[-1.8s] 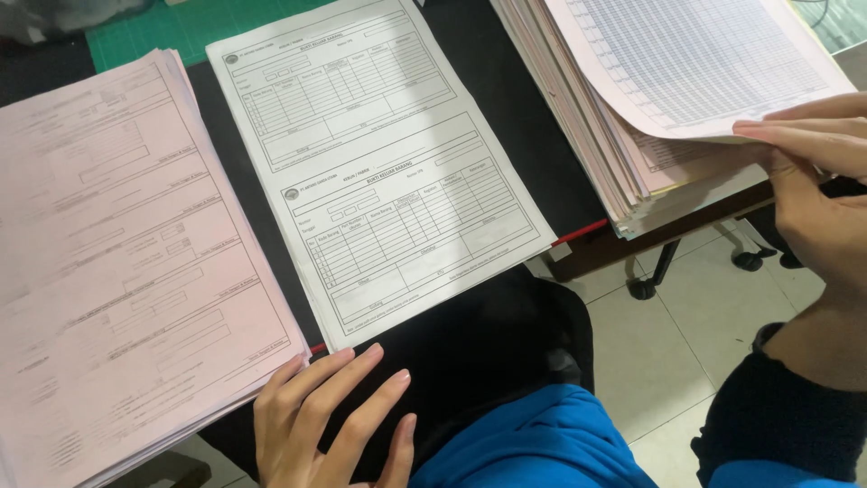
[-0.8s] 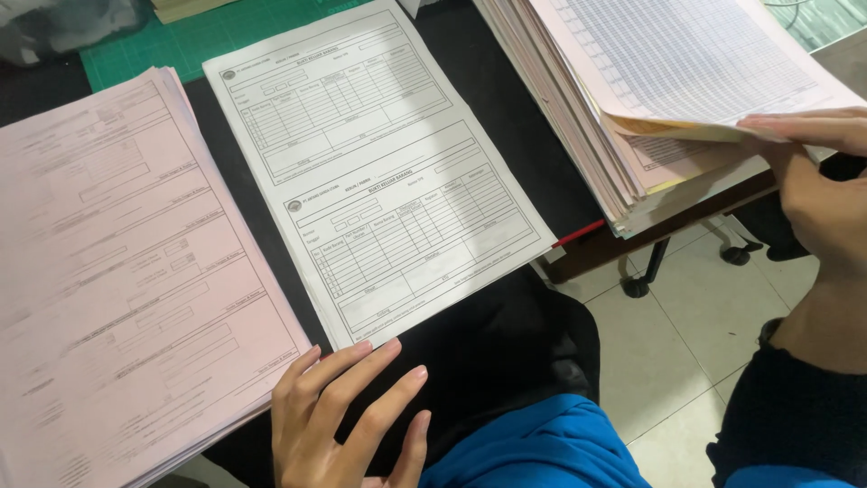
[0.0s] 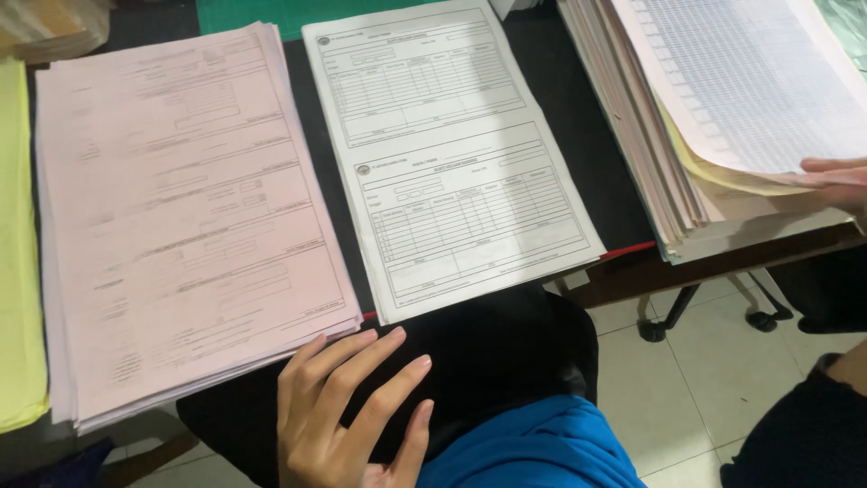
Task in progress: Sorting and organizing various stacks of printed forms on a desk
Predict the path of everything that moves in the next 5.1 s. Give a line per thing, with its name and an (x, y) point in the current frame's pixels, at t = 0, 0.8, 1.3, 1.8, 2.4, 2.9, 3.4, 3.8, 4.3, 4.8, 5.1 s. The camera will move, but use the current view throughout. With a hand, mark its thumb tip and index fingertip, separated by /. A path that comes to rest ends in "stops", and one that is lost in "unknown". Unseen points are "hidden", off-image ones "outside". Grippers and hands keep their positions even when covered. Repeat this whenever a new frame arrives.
pink form with dense dark table: hidden hidden (376, 171) (203, 202) (196, 206) (203, 201) (192, 203) stops
yellow two-part docket form: (732, 180) (732, 180) (732, 180) (732, 180) (732, 180) (732, 180) (732, 180) (758, 103) (773, 107) (491, 235) (320, 341)
left hand: (427, 391)/(430, 364) (445, 390)/(421, 374) (235, 455)/(266, 390) (24, 457)/outside (44, 453)/outside (239, 390)/(189, 362) (276, 358)/(250, 327) (354, 347)/(345, 311) (365, 349)/(366, 314) (354, 375)/(263, 269) (330, 325)/(235, 241)

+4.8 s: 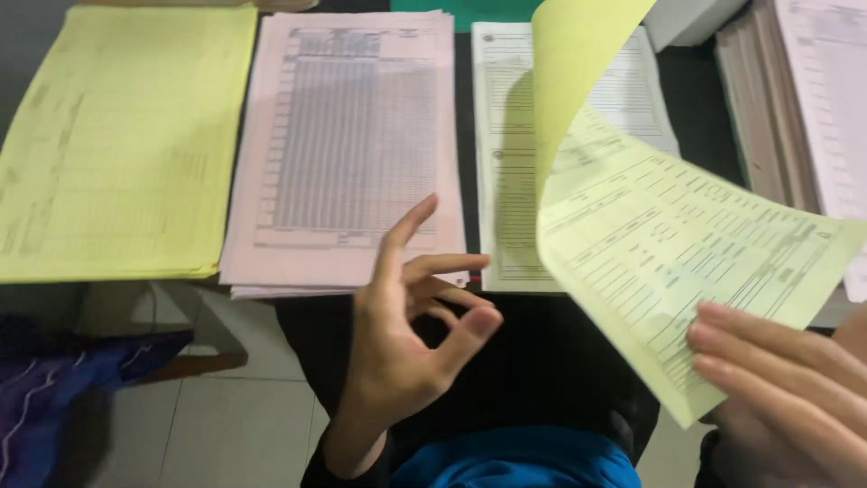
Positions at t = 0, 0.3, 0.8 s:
yellow two-part docket form: (650, 224) (522, 251) (340, 205)
left hand: (498, 309)/(433, 205) (484, 263)/(420, 176) (401, 295)/(289, 280)
right hand: (715, 427)/(694, 359) (638, 432)/(618, 384) (539, 362)/(618, 245)

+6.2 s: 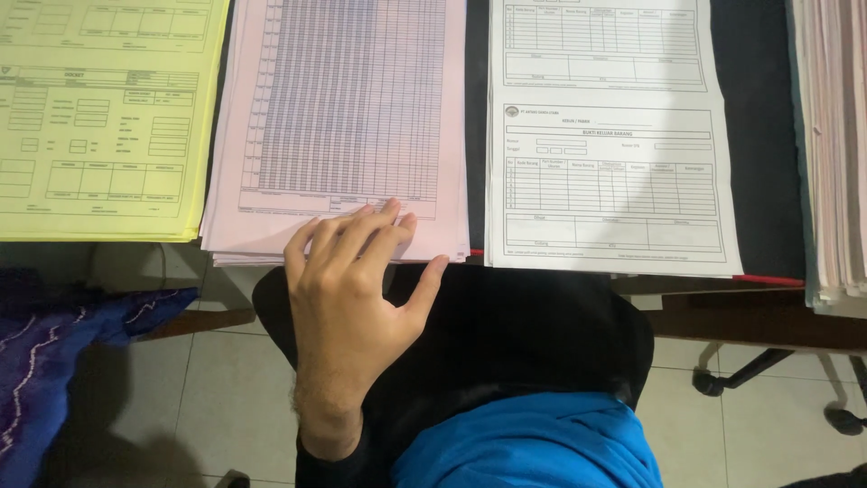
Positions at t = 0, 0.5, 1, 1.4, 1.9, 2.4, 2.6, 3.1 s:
pink form with fine grid: hidden hidden outside outside outside (603, 124) (475, 127) (342, 124)
left hand: (442, 256)/(413, 228) (444, 254)/(417, 225) (441, 258)/(415, 234) (445, 257)/(415, 233) (451, 265)/(413, 225) (491, 268)/(523, 265) (365, 258)/(365, 256) (227, 297)/(205, 263)

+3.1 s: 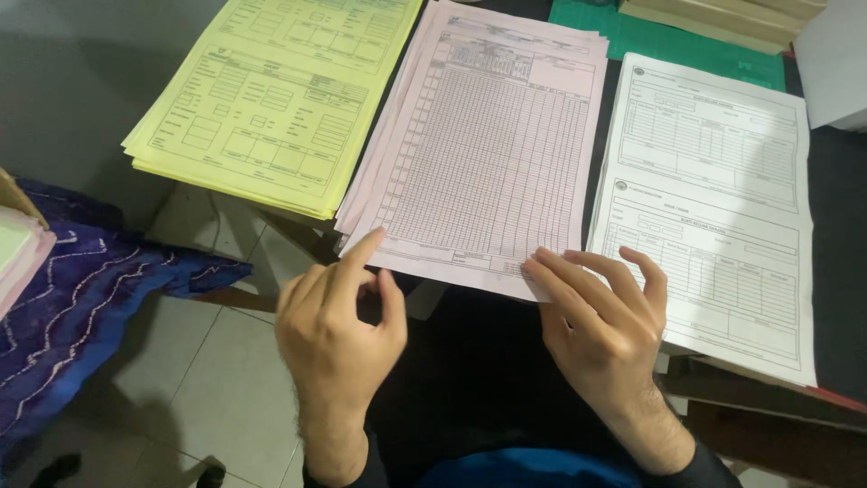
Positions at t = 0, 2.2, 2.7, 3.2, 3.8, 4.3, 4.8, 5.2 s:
yellow form with black logo and ruled table: hidden hidden hidden outside outside (673, 222) (591, 179) (491, 160)
left hand: (380, 269)/(380, 236) (560, 305)/(531, 240) (563, 318)/(536, 253) (558, 321)/(537, 262) (665, 396)/(634, 305) (550, 257)/(573, 216) (496, 271)/(469, 209) (283, 186)/(287, 169)

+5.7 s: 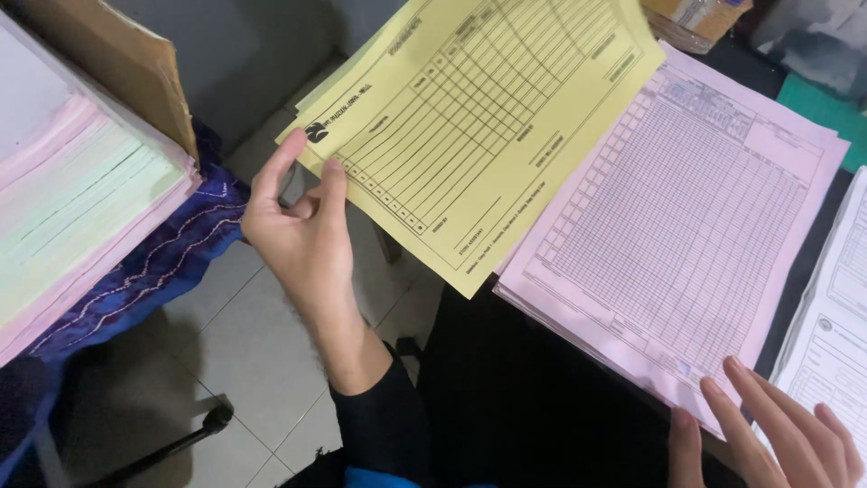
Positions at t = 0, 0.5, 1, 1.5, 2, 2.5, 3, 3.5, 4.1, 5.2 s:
yellow form with black logo and ruled table: (488, 115) (474, 108) (472, 95) stops
pink form with sections and boxes: outside outside outside outside outside outside outside outside (667, 224) (640, 199)
left hand: (332, 161)/(305, 136) (353, 139)/(321, 113) (452, 152)/(399, 104) (486, 191)/(475, 135) (563, 250)/(549, 187) outside outside outside (598, 350)/(619, 318) (774, 476)/(753, 427)
right hand: (686, 405)/(709, 381) (705, 403)/(729, 385) (723, 420)/(746, 398) (760, 443)/(785, 429) outside outside outside outside (753, 407)/(738, 406) outside

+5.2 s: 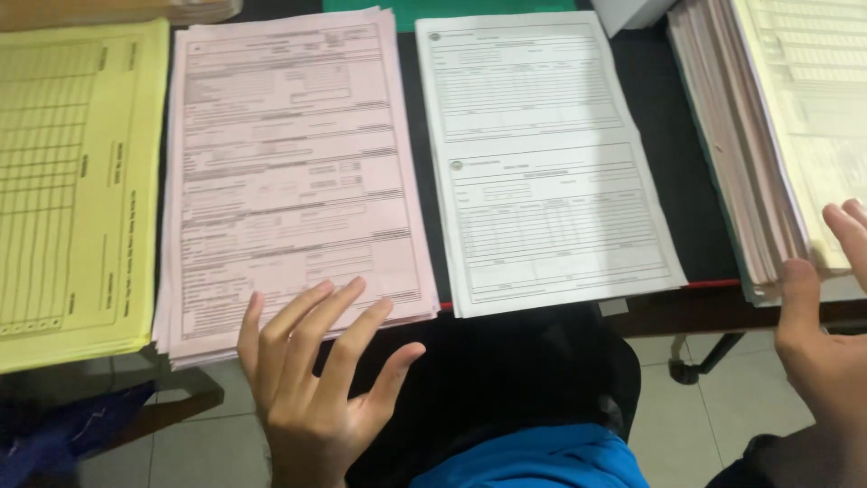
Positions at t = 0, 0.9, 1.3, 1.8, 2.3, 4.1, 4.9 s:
yellow form with dense table: (813, 108) outside outside outside outside (207, 219) outside
left hand: (421, 336)/(383, 313) (539, 349)/(524, 323) (537, 351)/(522, 325) (534, 352)/(519, 323) (536, 351)/(522, 322) (226, 325)/(137, 325) outside
right hand: (797, 267)/(836, 204) (847, 248)/(859, 203) (858, 237)/outside (832, 243)/(851, 208) outside (611, 316)/(650, 277) (224, 383)/(205, 294)

